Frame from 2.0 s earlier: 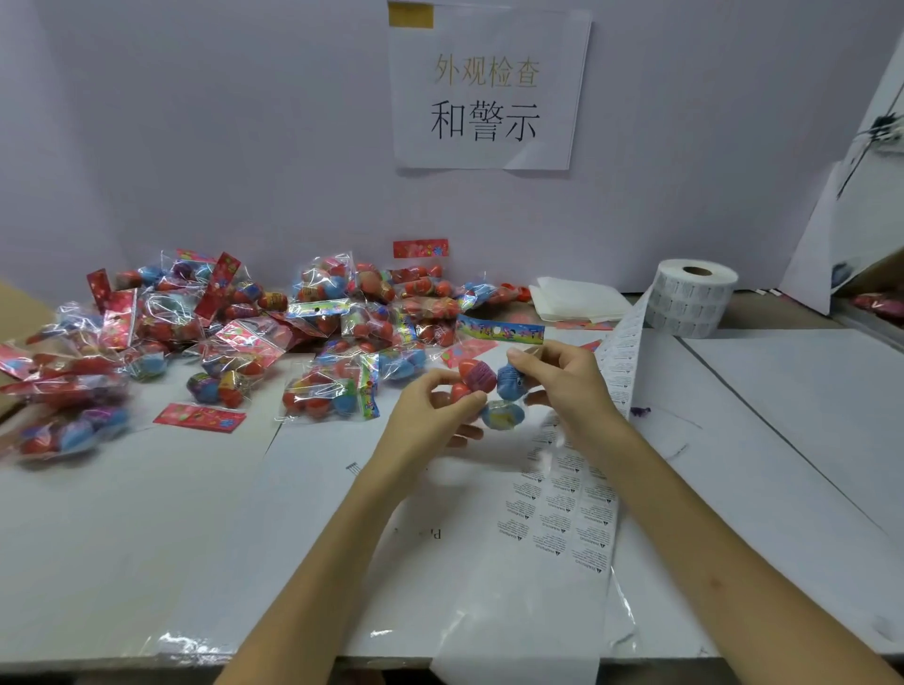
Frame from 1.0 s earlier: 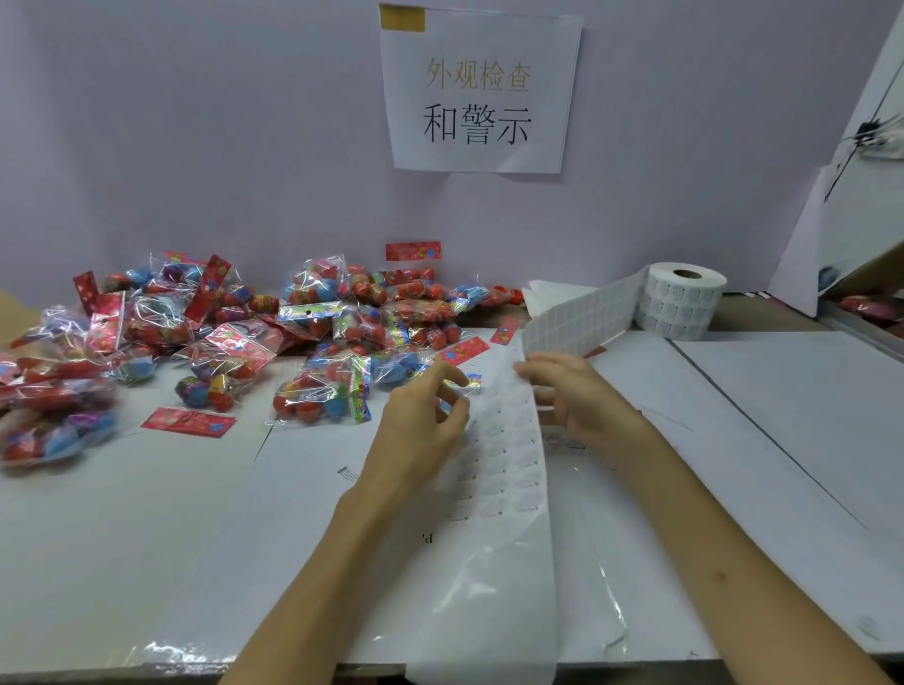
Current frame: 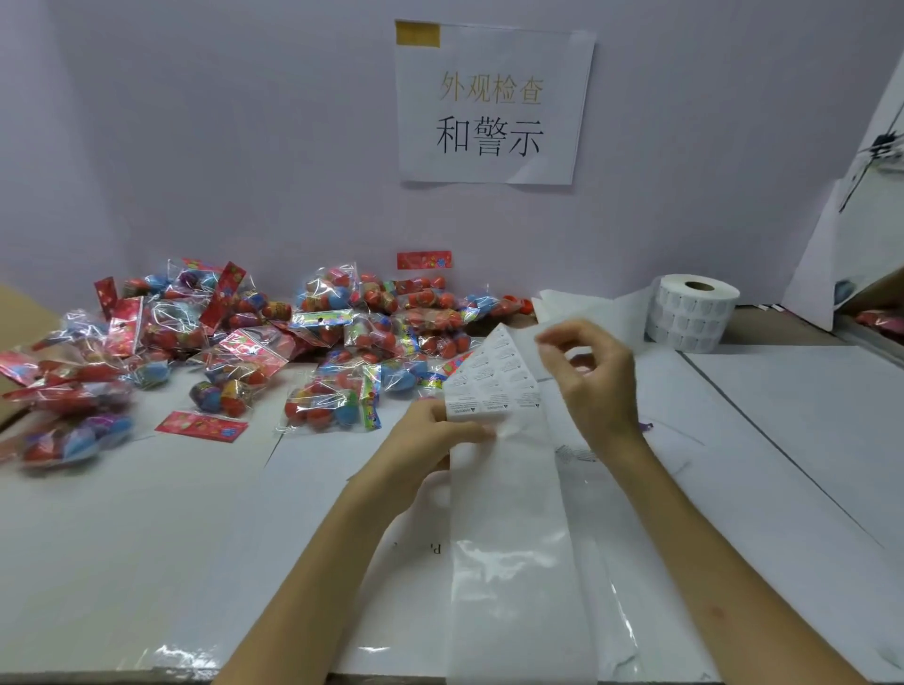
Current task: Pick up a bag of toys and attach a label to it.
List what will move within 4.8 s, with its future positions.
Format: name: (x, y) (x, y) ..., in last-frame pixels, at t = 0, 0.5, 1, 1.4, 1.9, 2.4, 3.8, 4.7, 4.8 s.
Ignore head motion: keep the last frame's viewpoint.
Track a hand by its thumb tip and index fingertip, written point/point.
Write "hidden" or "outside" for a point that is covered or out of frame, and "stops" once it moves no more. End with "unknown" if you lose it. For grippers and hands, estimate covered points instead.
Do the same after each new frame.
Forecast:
bag of toy eggs with blue-green header: (453, 406) (453, 406) (453, 406) (453, 406) (453, 406) (453, 406) (424, 388) (394, 371) (391, 374)
long white strip of labels: (494, 381) (479, 378) (475, 377) (480, 385) (552, 483) stops
small white warning label: (494, 404) (486, 400) (484, 399) (508, 367) (504, 354) (474, 384) (488, 326) (444, 370) (442, 371)
left hand: (493, 437)/(501, 416) (481, 420)/(481, 398) (477, 425)/(481, 397) (477, 404)/(439, 356) (481, 402)/(492, 403) (463, 387)/(472, 392) (437, 381)/(442, 378) (428, 373)/(431, 365) (425, 376)/(428, 367)
right hand: (548, 348)/(544, 337) (476, 407)/(478, 388) (483, 400)/(486, 399) (508, 363)/(502, 361) (507, 367)/(500, 346) (474, 397)/(472, 358) (495, 371)/(493, 324) (483, 386)/(452, 369) (476, 392)/(447, 369)

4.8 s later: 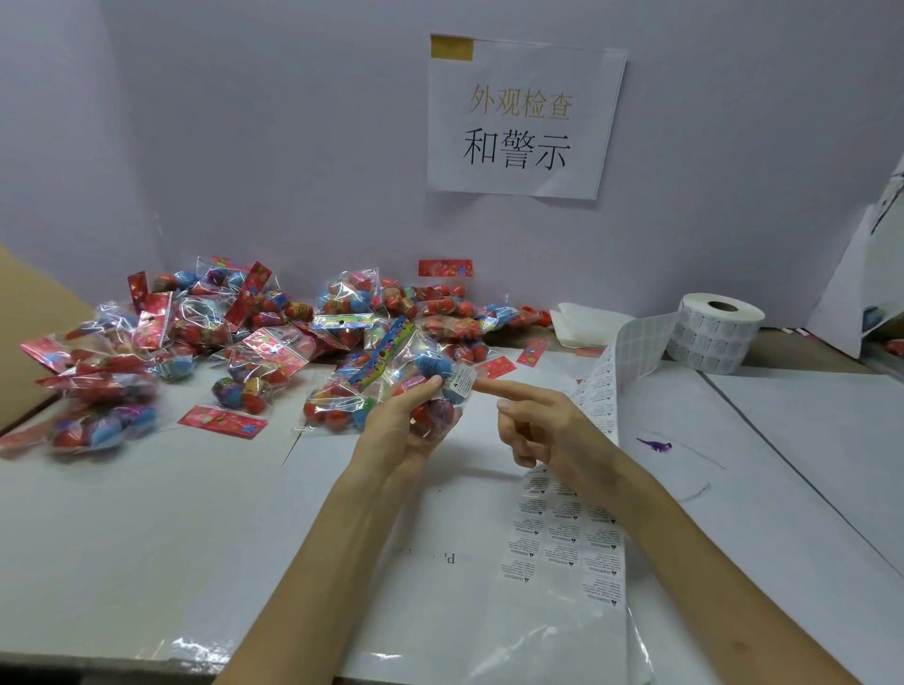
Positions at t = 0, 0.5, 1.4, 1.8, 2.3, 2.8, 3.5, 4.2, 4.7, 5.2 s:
bag of toy eggs with blue-green header: (420, 381) (413, 379) (411, 382) (439, 373) (456, 377) (456, 377) (453, 379) (460, 382) stops
small white warning label: (462, 380) (457, 381) (458, 381) (483, 394) (495, 406) (496, 403) (493, 397) (501, 406) stops
left hand: (445, 384)/(447, 375) (444, 388)/(429, 379) (450, 393)/(433, 391) (472, 404)/(456, 380) (489, 411)/(472, 385) (484, 407)/(472, 384) (480, 404)/(469, 383) (488, 407)/(474, 387) (499, 431)/(474, 389) (493, 403)/(475, 386)
right hand: (497, 402)/(468, 377) (482, 424)/(465, 379) (475, 448)/(470, 367) (482, 402)/(489, 373) (500, 387)/(493, 395) (494, 393)/(490, 396) (480, 415)/(484, 393) (508, 386)/(496, 402) (490, 400)/(498, 407) (503, 388)/(497, 406)

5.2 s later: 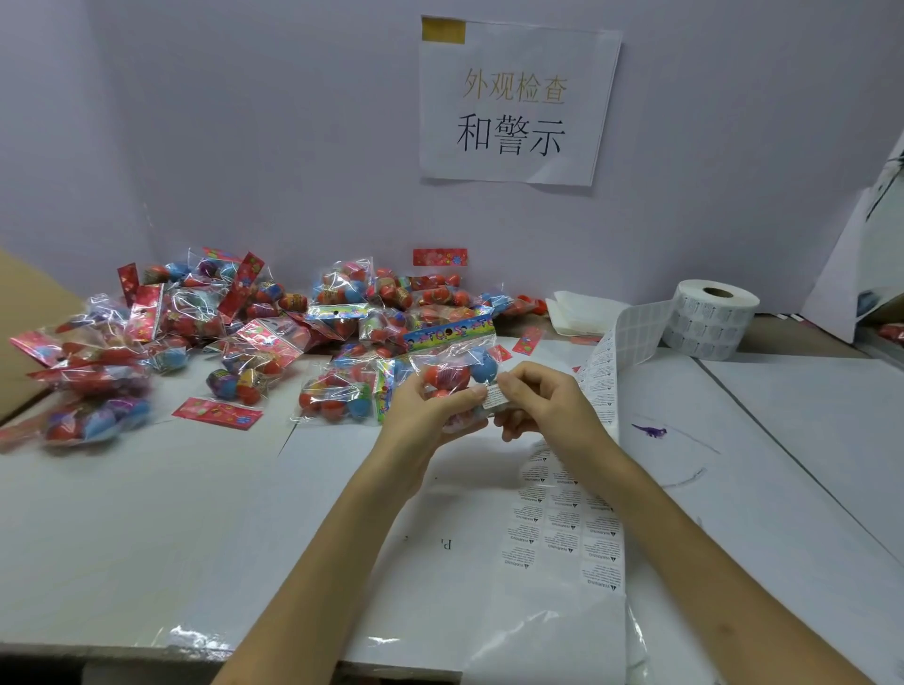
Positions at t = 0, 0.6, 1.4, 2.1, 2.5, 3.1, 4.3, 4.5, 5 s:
bag of toy eggs with blue-green header: (458, 370) (452, 370) (493, 400) (510, 384) (519, 396) outside hidden hidden hidden
bag of toy eggs with red header: hidden hidden (418, 372) (418, 372) (418, 372) (418, 372) (414, 366) (414, 367) (506, 355)
small white warning label: (494, 397) (485, 400) (506, 444) (492, 421) (488, 425) hidden hidden hidden hidden
left hand: (489, 390)/(470, 374) (479, 387)/(462, 371) (500, 387)/(501, 391) (495, 377)/(491, 390) (491, 384)/(490, 385) (484, 398)/(486, 401) (478, 423)/(479, 395) (480, 423)/(479, 396) (492, 421)/(487, 394)
right hand: (498, 376)/(493, 393) (489, 386)/(487, 389) (505, 374)/(502, 378) (536, 356)/(533, 361) (539, 366)/(543, 377) (881, 337)/(855, 339) (402, 387)/(422, 342) (401, 384)/(418, 357) (539, 331)/(501, 354)

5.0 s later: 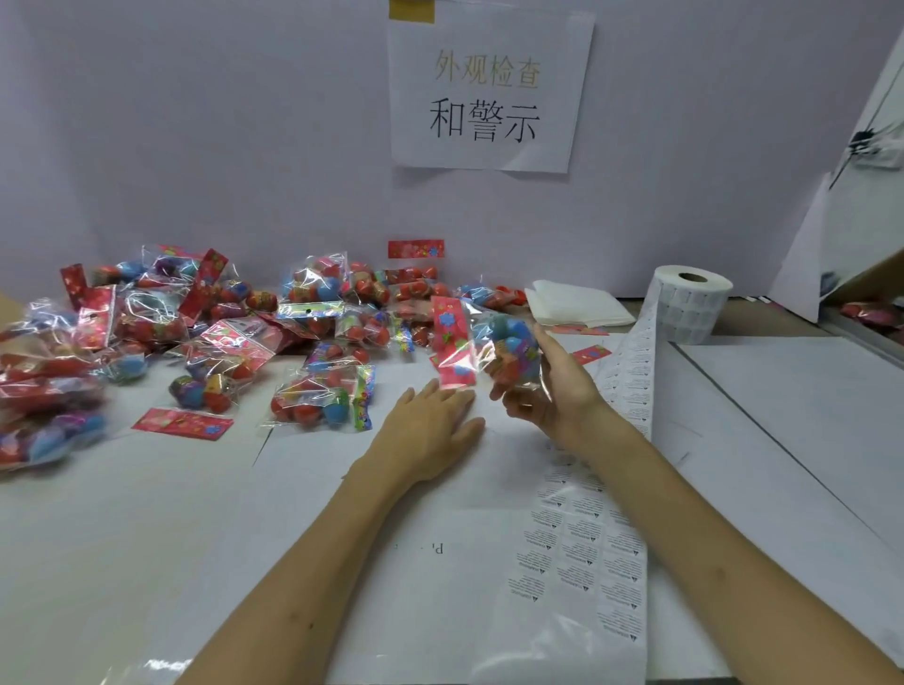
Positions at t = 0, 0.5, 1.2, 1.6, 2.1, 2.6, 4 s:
bag of toy eggs with red header: (492, 349) (471, 334) (455, 378) (480, 394) (477, 398) (487, 396) (506, 353)
left hand: (478, 416)/(472, 389) (488, 378)/(480, 340) (453, 380)/(450, 366) (475, 372)/(469, 380) (460, 370)/(462, 381) (469, 370)/(472, 376) (479, 367)/(474, 348)
right hand: (524, 322)/(485, 347) (511, 360)/(496, 351) (472, 364)/(471, 367) (496, 362)/(489, 375) (480, 364)/(480, 378) (483, 369)/(493, 377) (516, 343)/(516, 350)

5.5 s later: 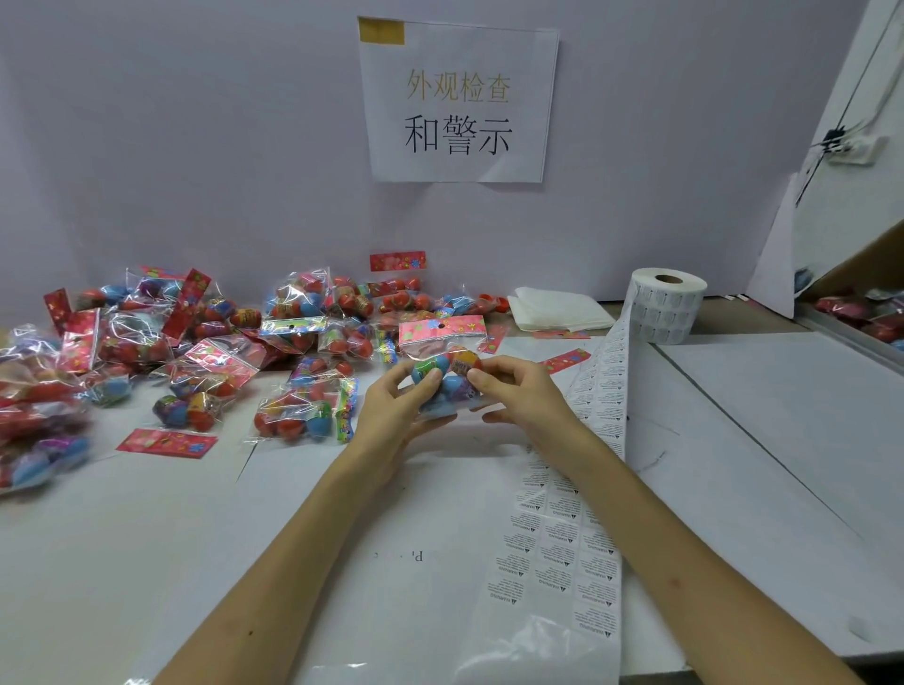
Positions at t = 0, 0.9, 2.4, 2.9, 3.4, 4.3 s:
long white strip of labels: (565, 494) (565, 494) (497, 433) (524, 390) (462, 363) (462, 366)
small white warning label: hidden hidden hidden (517, 446) (467, 396) (459, 395)
left hand: (441, 372)/(444, 366) (422, 358)/(436, 366) (441, 396)/(441, 375) (502, 450)/(514, 446) (462, 417)/(467, 399) (464, 421)/(479, 407)
right hand: (470, 369)/(467, 364) (475, 366)/(478, 350) (497, 378)/(492, 388) (559, 341)/(554, 332) (465, 400)/(462, 378) (463, 398)/(460, 387)

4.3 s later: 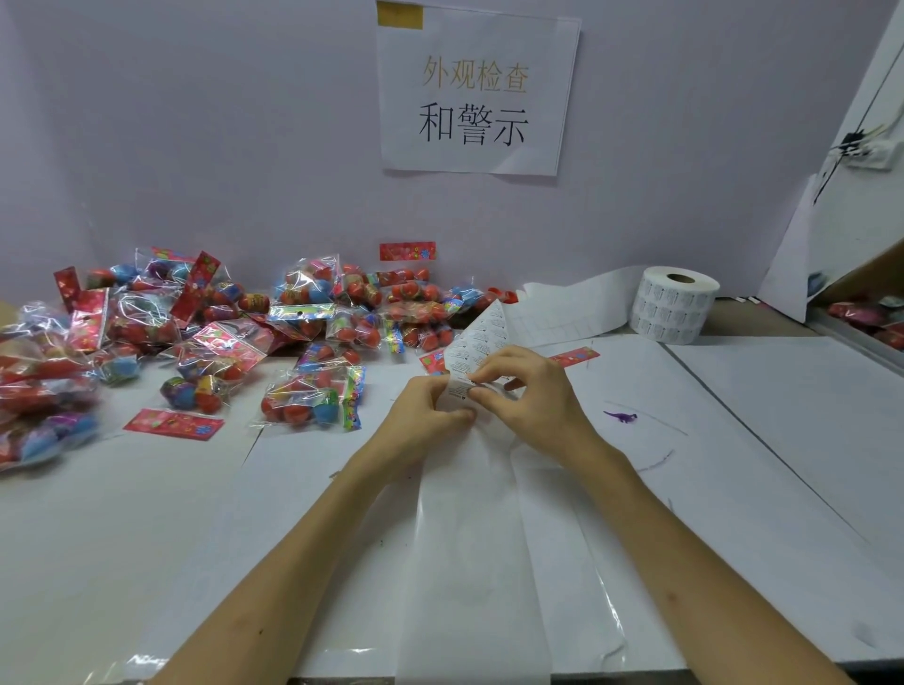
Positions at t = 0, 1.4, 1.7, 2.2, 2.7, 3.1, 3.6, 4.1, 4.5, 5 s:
bag of toy eggs with red header: (458, 376) (458, 376) (458, 376) (458, 376) (458, 376) (443, 375) (427, 358) (397, 342) stops
long white strip of labels: (477, 356) (529, 473) stops
small white warning label: (468, 387) (473, 360) (464, 364) (471, 372) (489, 337) (463, 336) (463, 311) (441, 344) (443, 346) (449, 353)
left hand: (472, 413)/(488, 399) (469, 363)/(485, 361) (463, 363)/(468, 375) (444, 387)/(467, 379) (437, 387)/(436, 377) (434, 381)/(403, 363) (439, 367)/(443, 360) (421, 351)/(423, 345) stops
right hand: (471, 390)/(469, 379) (480, 367)/(474, 350) (482, 375)/(465, 365) (478, 376)/(480, 379) (477, 396)/(484, 334) (470, 402)/(464, 338) (470, 389)/(471, 317) (473, 378)/(447, 346) (467, 385)/(450, 345) (468, 370)/(471, 338)

